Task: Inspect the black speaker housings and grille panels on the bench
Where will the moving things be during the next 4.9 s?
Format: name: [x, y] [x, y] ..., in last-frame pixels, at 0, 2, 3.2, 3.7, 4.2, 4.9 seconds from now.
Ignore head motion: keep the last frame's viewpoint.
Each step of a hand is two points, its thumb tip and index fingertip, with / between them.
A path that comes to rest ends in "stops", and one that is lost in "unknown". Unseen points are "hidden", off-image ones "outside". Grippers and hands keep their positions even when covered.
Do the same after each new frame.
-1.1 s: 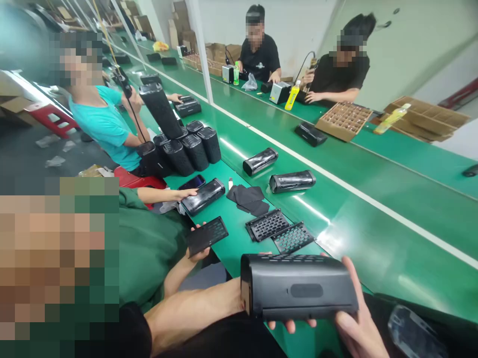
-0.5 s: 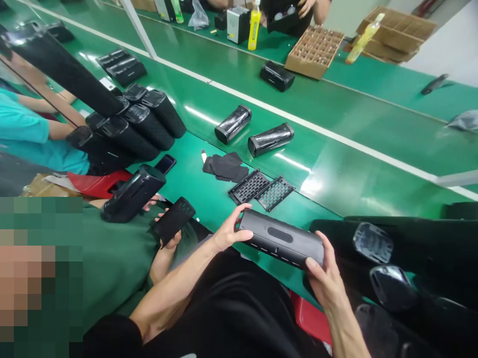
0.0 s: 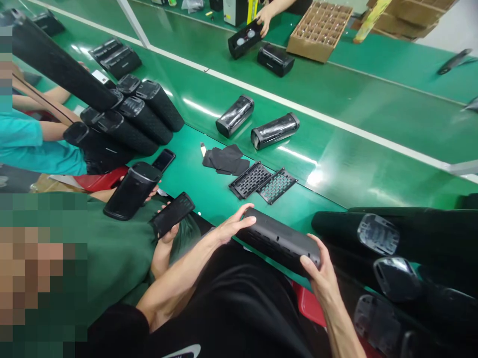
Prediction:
black speaker housing: [279, 240] [390, 141] stops
black perforated grille panel: [277, 185] [280, 208] [270, 208] [270, 208] [287, 204] [286, 222]
black mesh cloth: hidden [227, 158] [220, 155] [266, 210] [278, 213] [284, 222]
left hand: [255, 220]/[254, 206] [222, 151]/[224, 159] [206, 136]/[211, 149] [269, 187]/[263, 205] [282, 197]/[281, 192] [276, 201]/[274, 196]
right hand: [302, 254]/[310, 236] [289, 204]/[296, 207] [230, 147]/[232, 156] [280, 198]/[277, 203] [292, 217]/[293, 222] [308, 226]/[307, 228]

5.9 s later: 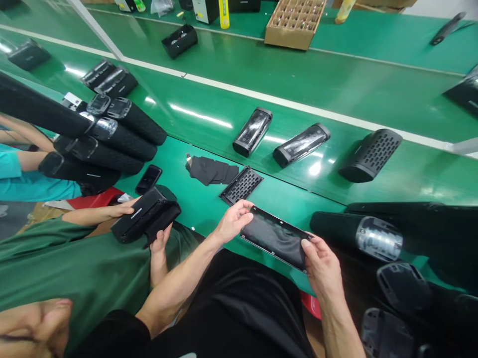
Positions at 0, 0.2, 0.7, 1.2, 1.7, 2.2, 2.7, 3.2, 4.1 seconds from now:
black perforated grille panel: [275, 238] [276, 234] [276, 233] [277, 233] [279, 232] [280, 233] [278, 227] stops
black mesh cloth: [274, 239] [275, 236] [275, 234] [276, 234] [276, 233] [277, 234] [277, 229] stops
left hand: [255, 216]/[253, 209] [255, 217]/[254, 208] [255, 213]/[252, 208] [256, 214]/[254, 207] [261, 217]/[261, 210] [261, 218]/[263, 211] [256, 211]/[258, 204] stops
right hand: [302, 239]/[306, 239] [303, 237]/[308, 237] [304, 233]/[307, 235] [303, 234]/[307, 234] [287, 227]/[313, 219] [291, 224]/[311, 219] [306, 240]/[299, 242] [303, 241]/[300, 244] [299, 240]/[298, 243]

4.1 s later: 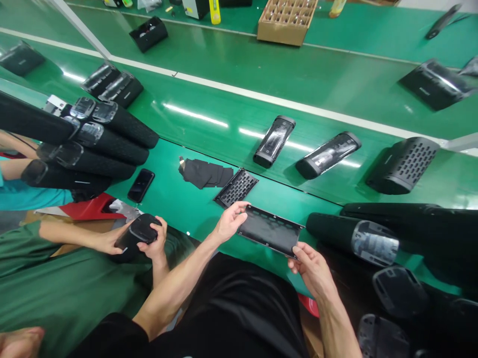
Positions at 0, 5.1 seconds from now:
black perforated grille panel: [270, 231] [246, 212]
black mesh cloth: [270, 232] [246, 212]
left hand: [249, 215]/[250, 205] [176, 225]/[193, 215]

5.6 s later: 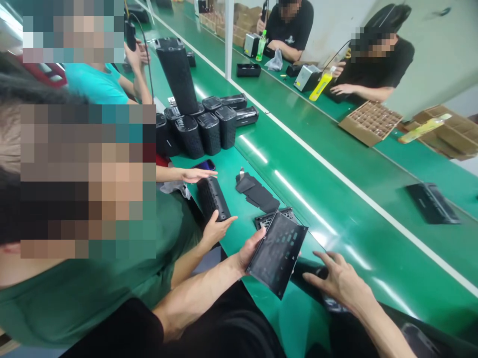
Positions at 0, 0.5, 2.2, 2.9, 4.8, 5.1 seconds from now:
black speaker housing: [317, 278] [321, 282] [328, 296] [326, 270] [314, 292] [317, 299]
black perforated grille panel: [278, 253] [274, 254] [298, 304] hidden [313, 269] [310, 319]
left hand: [217, 218]/[233, 214] [263, 232]/[292, 247] [312, 278]/[329, 268] unknown
right hand: [308, 270]/[314, 254] [294, 278]/[309, 273] [334, 289]/[361, 271] [312, 308]/[378, 310] [347, 332]/[378, 295] [345, 326]/[353, 298]

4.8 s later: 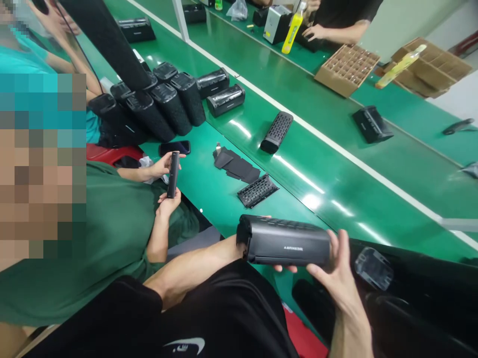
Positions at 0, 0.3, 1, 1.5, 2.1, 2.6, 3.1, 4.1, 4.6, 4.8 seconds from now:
black speaker housing: [285, 242] [291, 247] [290, 254] [284, 257] [283, 257] [290, 254] [295, 246] [298, 217] [324, 199] [332, 193]
black perforated grille panel: [284, 223] [285, 264] [283, 269] [276, 267] [283, 258] [282, 262] [288, 255] [311, 217] [335, 197] [343, 191]
right hand: [308, 265]/[339, 232] [310, 262]/[322, 239] [307, 275]/[317, 258] [302, 270]/[298, 260] [303, 267]/[297, 267] [307, 271]/[308, 264] [302, 268]/[326, 260] [314, 242]/[298, 240] unknown

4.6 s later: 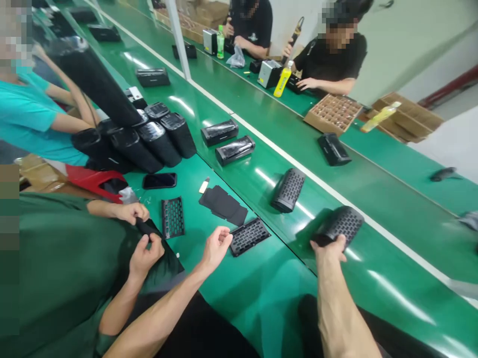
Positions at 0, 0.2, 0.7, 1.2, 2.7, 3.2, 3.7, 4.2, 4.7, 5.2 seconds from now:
black speaker housing: [323, 281] [337, 275] [364, 263] stops
black perforated grille panel: [345, 291] [361, 285] [393, 273] stops
black perforated grille panel: [249, 237] [249, 237] [250, 238] [257, 281] hidden [273, 285] stops
black mesh cloth: hidden hidden hidden [216, 198] [196, 185] [230, 242] [254, 284] [259, 296] [264, 286] [268, 282]
left hand: [149, 234]/[162, 238] [164, 233]/[169, 240] [225, 222]/[226, 221] [220, 202]/[221, 205] [177, 182]/[185, 185] [224, 224]/[229, 227] [250, 259]/[247, 262] [190, 235]/[193, 234] [269, 265]/[270, 265] [266, 257]/[268, 257]

